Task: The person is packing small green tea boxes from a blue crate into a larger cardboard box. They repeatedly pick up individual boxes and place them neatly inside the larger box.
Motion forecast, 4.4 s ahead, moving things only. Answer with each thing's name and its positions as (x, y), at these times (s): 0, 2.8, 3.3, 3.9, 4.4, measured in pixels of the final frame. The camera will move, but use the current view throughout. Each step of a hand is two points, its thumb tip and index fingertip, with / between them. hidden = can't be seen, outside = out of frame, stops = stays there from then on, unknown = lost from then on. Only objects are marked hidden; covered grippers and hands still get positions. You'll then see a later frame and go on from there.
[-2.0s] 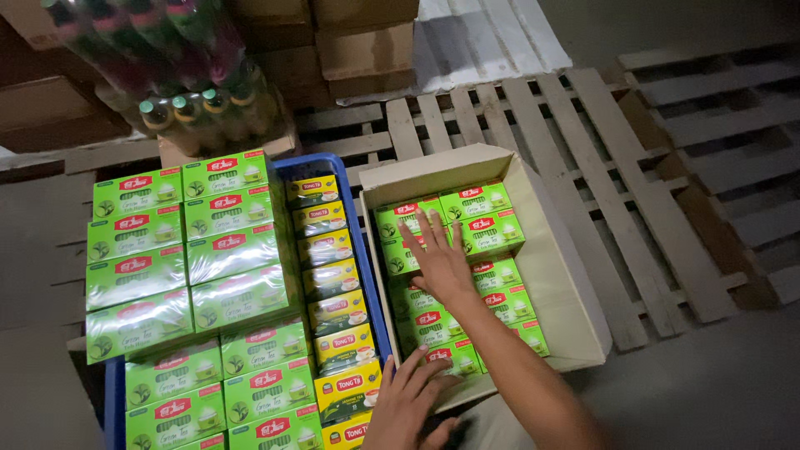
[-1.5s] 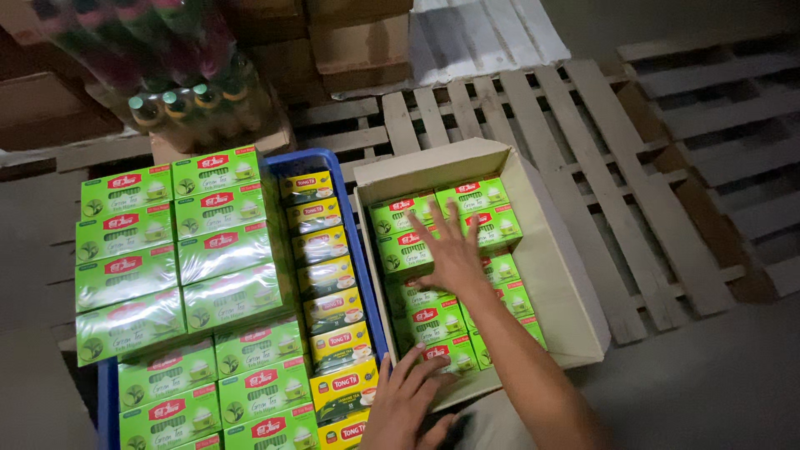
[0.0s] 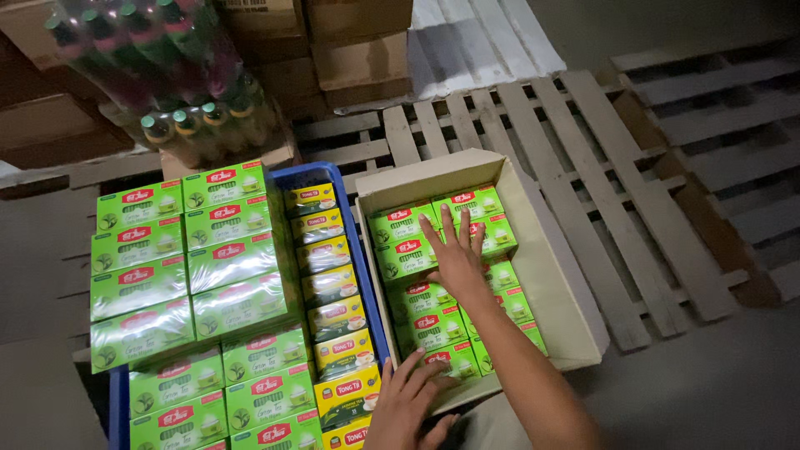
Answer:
green tea box: (142, 333) (83, 434) (338, 401) (402, 377) (485, 277)
left hand: (457, 417)/(454, 381) outside/(25, 428) (327, 440)/(296, 369) (390, 412)/(368, 340) (446, 426)/(443, 379)
right hand: (431, 279)/(423, 217) (373, 366)/(368, 358) (393, 414)/(384, 335) (406, 411)/(401, 341) (503, 297)/(486, 256)

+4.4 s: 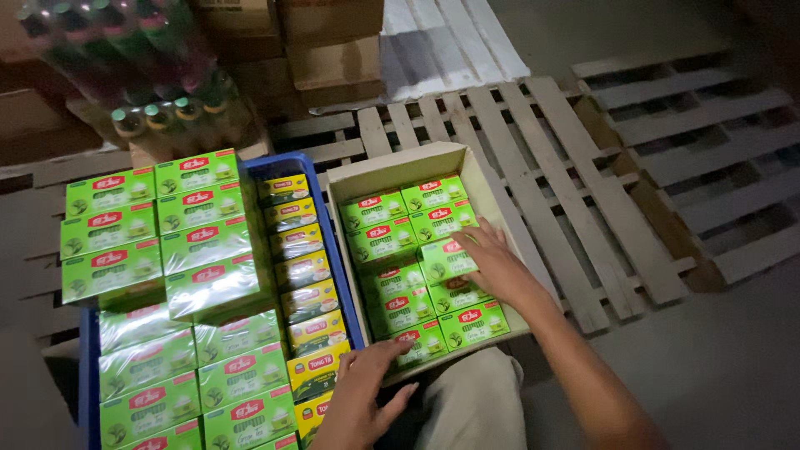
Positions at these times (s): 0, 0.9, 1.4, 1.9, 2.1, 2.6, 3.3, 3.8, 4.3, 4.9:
green tea box: (214, 286) (214, 286) (214, 286) (214, 286) (214, 286) (214, 286) (214, 286) (214, 286) (214, 286) (234, 283)
left hand: (412, 388)/(410, 345) (413, 385)/(411, 352) (416, 383)/(415, 352) (419, 389)/(417, 354) (419, 387)/(417, 355) (419, 386)/(418, 356) (417, 387)/(418, 358) (409, 405)/(412, 373) (236, 374)/(234, 345) (226, 324)/(182, 274)
right hand: (469, 277)/(452, 239) (471, 273)/(435, 233) (450, 278)/(438, 230) (452, 283)/(429, 234) (452, 281)/(430, 233) (462, 274)/(429, 235) (454, 285)/(444, 225) (454, 276)/(438, 237) (405, 326)/(400, 314) (416, 312)/(414, 309)

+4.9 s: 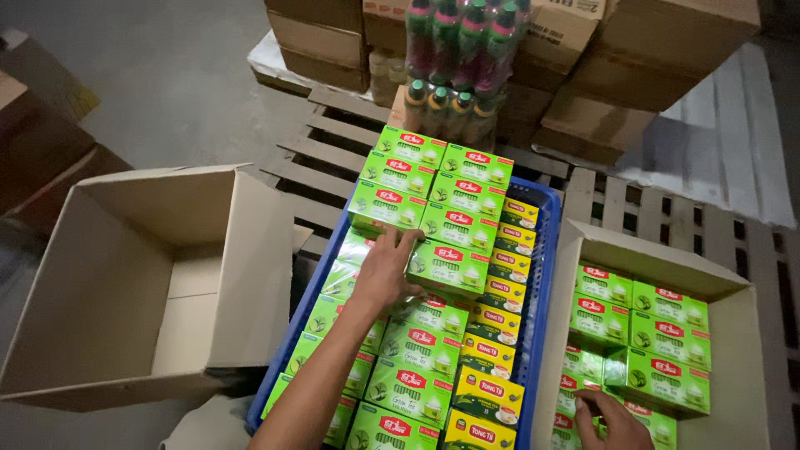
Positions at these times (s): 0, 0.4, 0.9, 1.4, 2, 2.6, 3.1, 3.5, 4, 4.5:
green tea box: (448, 267) (446, 278) (479, 311) (617, 429) (631, 432) (582, 356) (570, 346) stops
left hand: (422, 295)/(420, 236) (428, 295)/(420, 246) (458, 321)/(455, 270) outside/(588, 369) outside/(598, 371) outside/(587, 399) outside/(590, 403) outside/(581, 401) outside/(581, 404) outside/(585, 410)
right hand: (579, 401)/(573, 395) (582, 403)/(578, 397) (581, 405)/(577, 395) outside/(663, 404) outside/(643, 404) (580, 385)/(594, 335) (576, 371)/(588, 327) (560, 372)/(584, 325) (568, 372)/(608, 323) (557, 367)/(610, 323)

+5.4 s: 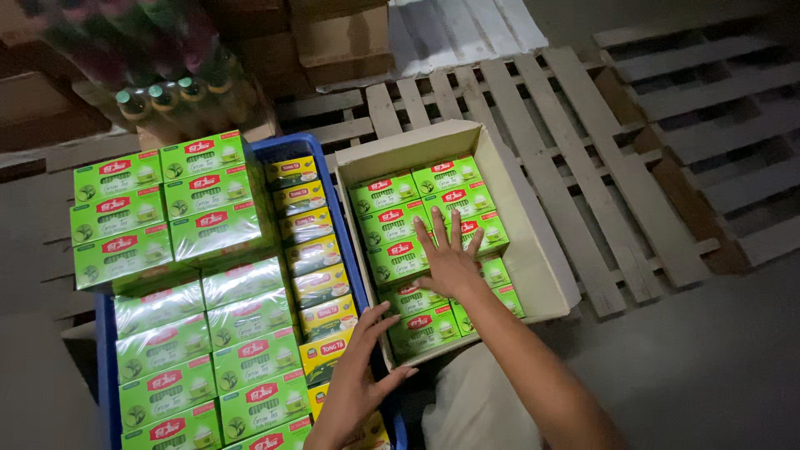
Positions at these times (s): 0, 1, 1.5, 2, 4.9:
green tea box: (122, 255) (122, 255) (122, 255) (122, 255) (135, 328)
left hand: (413, 368)/(400, 319) (415, 368)/(401, 322) (415, 369)/(401, 323) (415, 370)/(402, 326) (123, 345)/(94, 311)
right hand: (415, 284)/(418, 219) (428, 282)/(423, 213) (433, 282)/(424, 214) (473, 262)/(446, 207) (455, 277)/(452, 267)

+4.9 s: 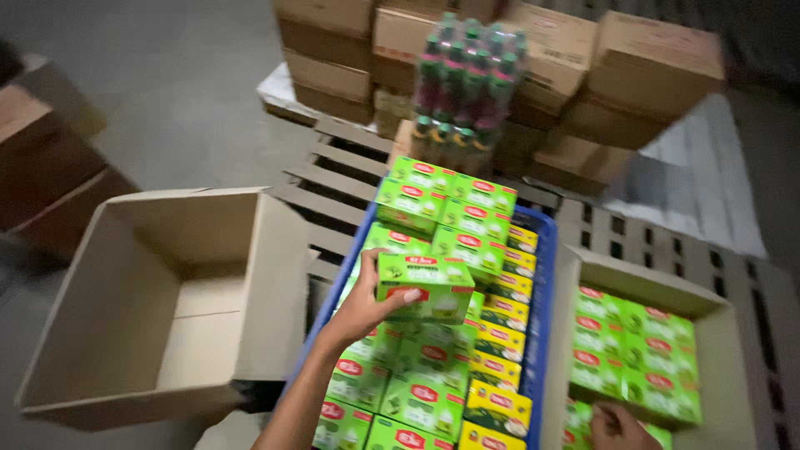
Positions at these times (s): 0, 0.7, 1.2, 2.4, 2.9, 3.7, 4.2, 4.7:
green tea box: (425, 286) (577, 432) (634, 416) (638, 430) (639, 431) (638, 433) (650, 435) (660, 421)
left hand: (414, 293)/(393, 255) (563, 440)/(556, 377) (579, 431)/(566, 360) outside outside outside outside outside
right hand: (599, 416)/(600, 404) outside/(585, 400) outside/(663, 400) outside/(646, 388) outside/(623, 378) outside/(628, 378) (621, 447)/(643, 384) (565, 433)/(561, 402)

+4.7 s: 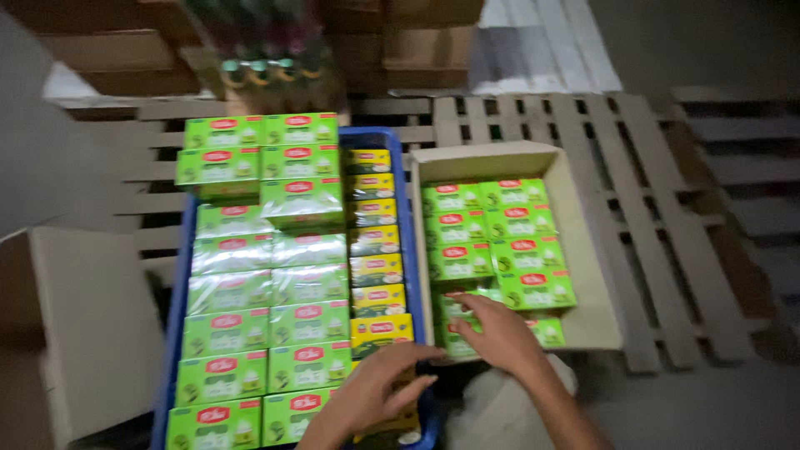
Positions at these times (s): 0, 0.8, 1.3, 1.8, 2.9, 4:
green tea box: (300, 199) (307, 196) (294, 205) (295, 212) (483, 309) (469, 288)
left hand: (433, 381)/(443, 356) (301, 235)/(278, 179) (294, 235)/(270, 184) (295, 232)/(271, 194) (468, 339)/(454, 280) (461, 350)/(452, 333)
right hand: (454, 323)/(449, 297) (483, 306)/(482, 293) (492, 308)/(494, 294) (485, 299)/(484, 295) (478, 345)/(477, 277) (477, 311)/(461, 266)

